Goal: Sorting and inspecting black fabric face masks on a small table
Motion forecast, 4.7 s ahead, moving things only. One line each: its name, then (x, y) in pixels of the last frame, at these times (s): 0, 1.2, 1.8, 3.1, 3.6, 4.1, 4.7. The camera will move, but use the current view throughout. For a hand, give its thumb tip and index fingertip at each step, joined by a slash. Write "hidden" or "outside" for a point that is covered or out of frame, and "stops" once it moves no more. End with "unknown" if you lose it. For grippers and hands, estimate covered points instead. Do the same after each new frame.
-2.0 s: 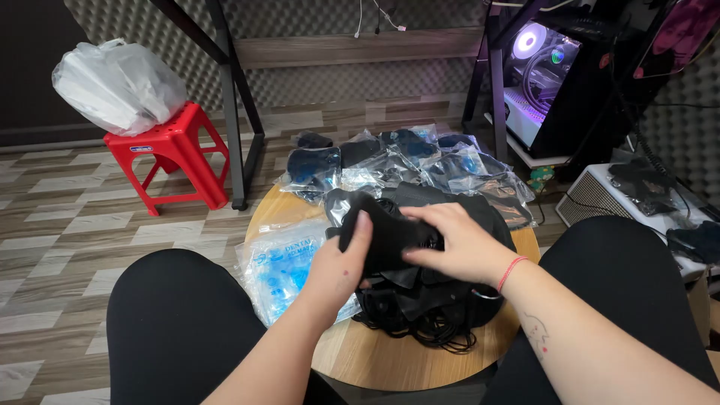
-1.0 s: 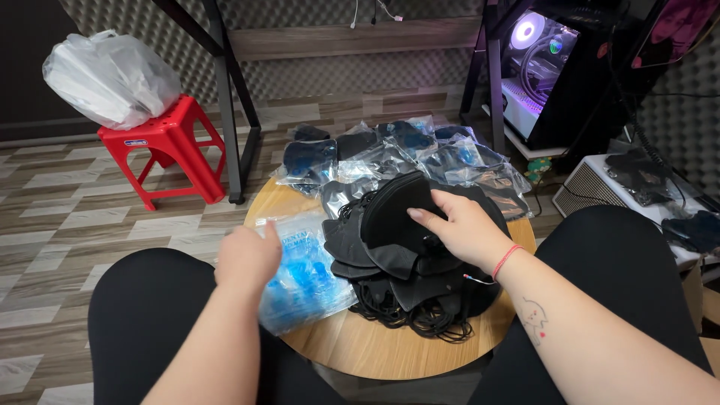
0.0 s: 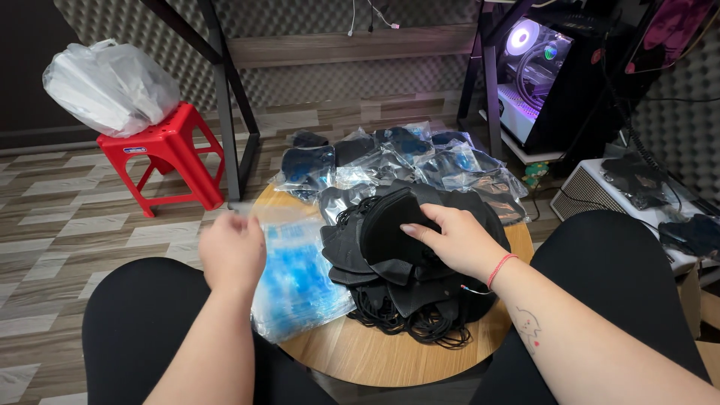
stack of black face masks: (396, 232) (396, 276) (372, 249) (400, 254) (405, 260) (409, 255) (385, 256)
clear plastic bag with blue print: (290, 256) (334, 250) (349, 209) (365, 207) (380, 224) (394, 232) (399, 250)
left hand: (256, 223)/(251, 231) (342, 236)/(354, 259) (343, 219)/(357, 219) (391, 253)/(406, 231) (398, 252)/(412, 237) (437, 283)/(447, 259) (354, 220)/(350, 245)
right hand: (407, 227)/(406, 220) (401, 262)/(398, 265) (388, 254)/(379, 246) (402, 220)/(413, 238) (393, 236)/(383, 230) (413, 236)/(412, 222) (379, 252)/(381, 236)

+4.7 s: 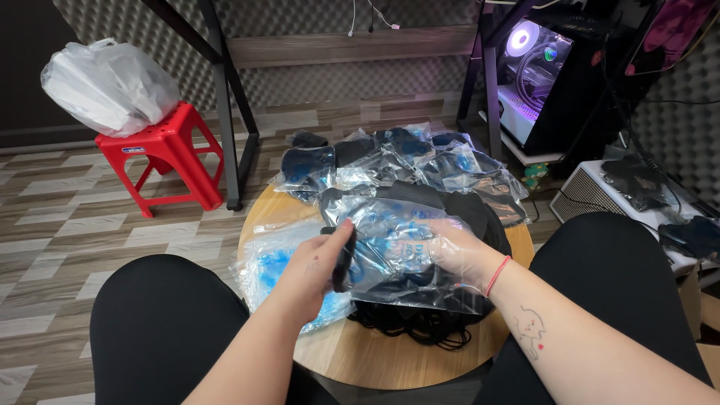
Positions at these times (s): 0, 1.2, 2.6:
stack of black face masks: (388, 259) (395, 233) (355, 220)
clear plastic bag with blue print: (403, 253) (395, 222) (351, 212)
left hand: (358, 222)/(353, 247) (403, 229)/(385, 241) (342, 209)/(353, 219)
right hand: (383, 255)/(384, 239) (416, 203)/(407, 206) (417, 190)/(399, 220)

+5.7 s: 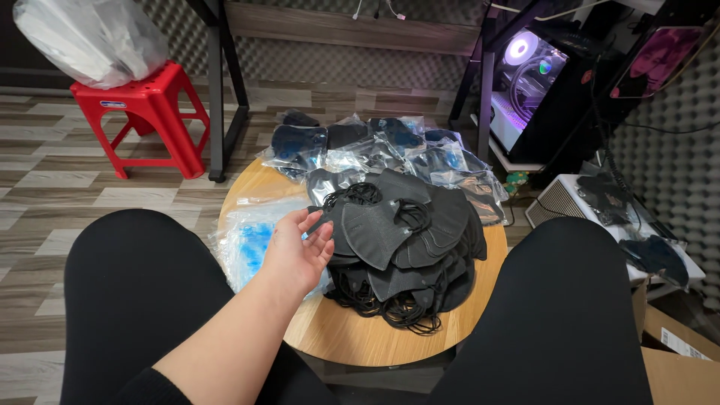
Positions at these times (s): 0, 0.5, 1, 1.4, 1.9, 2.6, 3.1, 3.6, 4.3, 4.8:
black fabric face mask: (374, 233) (374, 233) (374, 233) (374, 233) (368, 237) (374, 255) (388, 217) (366, 242) (328, 214) (317, 212)
left hand: (301, 214)/(318, 215) (301, 215)/(317, 217) (298, 215)/(315, 215) (303, 220)/(317, 219) (316, 238)/(331, 235) (326, 244)/(340, 243) (321, 226)/(342, 235) (365, 219)/(371, 238) (306, 193)/(320, 214) (293, 197)/(308, 216)

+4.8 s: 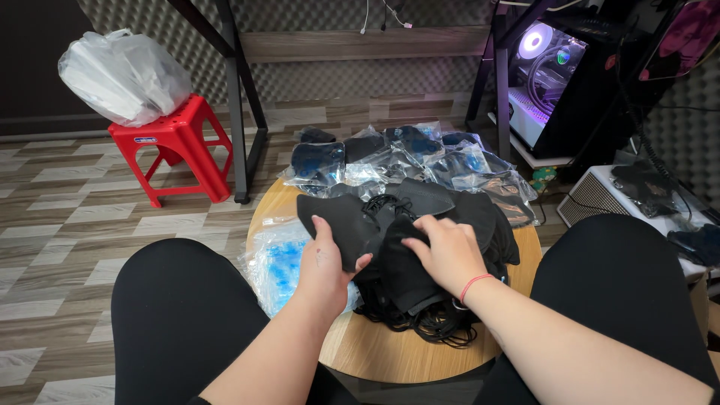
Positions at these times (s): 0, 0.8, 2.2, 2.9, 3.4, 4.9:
black fabric face mask: (340, 225) (358, 222) hidden hidden hidden hidden
black fabric face mask: (407, 261) (406, 217) (393, 247) (395, 248) (377, 232) (358, 219)
black fabric face mask: hidden hidden hidden hidden (417, 278) (400, 230)
left hand: (315, 211)/(331, 229) (360, 205)/(371, 229) (400, 221)/(406, 244) (399, 224)/(406, 249) (366, 212)/(370, 238) (358, 206)/(377, 236)
right hand: (406, 241)/(416, 226) (427, 192)/(430, 179) (405, 214)/(399, 202) (403, 219)/(398, 207) (400, 225)/(410, 227) (412, 209)/(416, 195)

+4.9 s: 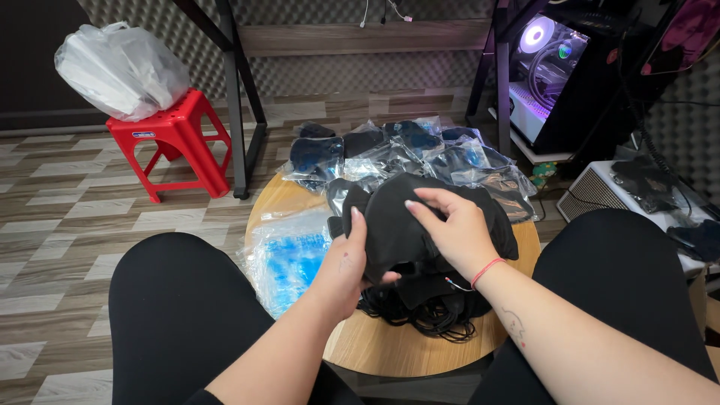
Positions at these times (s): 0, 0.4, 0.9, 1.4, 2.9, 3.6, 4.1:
black fabric face mask: (397, 225) (394, 235) (392, 242) (391, 241) (342, 220) stops
black fabric face mask: hidden hidden (479, 211) (479, 211) (479, 211) (466, 208) (468, 197)
left hand: (355, 200)/(375, 231) (377, 203)/(398, 234) (391, 210)/(404, 241) (394, 214)/(405, 242) (334, 199)/(339, 230) (323, 204)/(327, 234) (323, 208)/(330, 240)
right hand: (410, 204)/(414, 190) (402, 209)/(399, 197) (402, 210)/(395, 199) (404, 209)/(395, 198) (428, 219)/(423, 213) (444, 227)/(483, 201) (469, 211)/(492, 197)

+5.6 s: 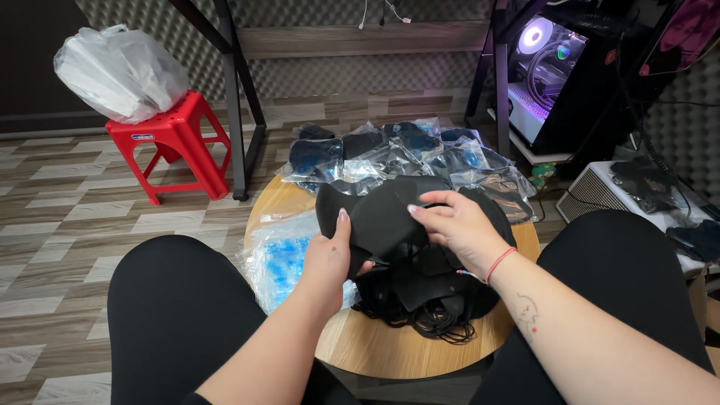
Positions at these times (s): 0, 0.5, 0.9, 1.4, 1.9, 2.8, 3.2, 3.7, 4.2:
black fabric face mask: (388, 217) (399, 226) (391, 239) (388, 242) (388, 248) (343, 230) (347, 231) (359, 232) (360, 232)
black fabric face mask: (428, 186) (428, 186) (428, 186) (428, 186) (428, 186) (428, 186) (418, 188) (423, 163) (423, 141)
left hand: (344, 210)/(354, 237) (384, 207)/(390, 234) (393, 209)/(397, 233) (399, 228)/(401, 245) (401, 235)/(399, 264) (329, 211)/(338, 244) (334, 212)/(340, 246) (344, 213)/(350, 247) (349, 206)/(359, 241)
right hand: (410, 208)/(424, 201) (410, 203)/(409, 193) (408, 207)/(404, 196) (400, 215)/(396, 203) (384, 224)/(372, 208) (420, 211)/(438, 196) (429, 210)/(440, 188) (449, 186)/(461, 171) (460, 170)/(460, 146)

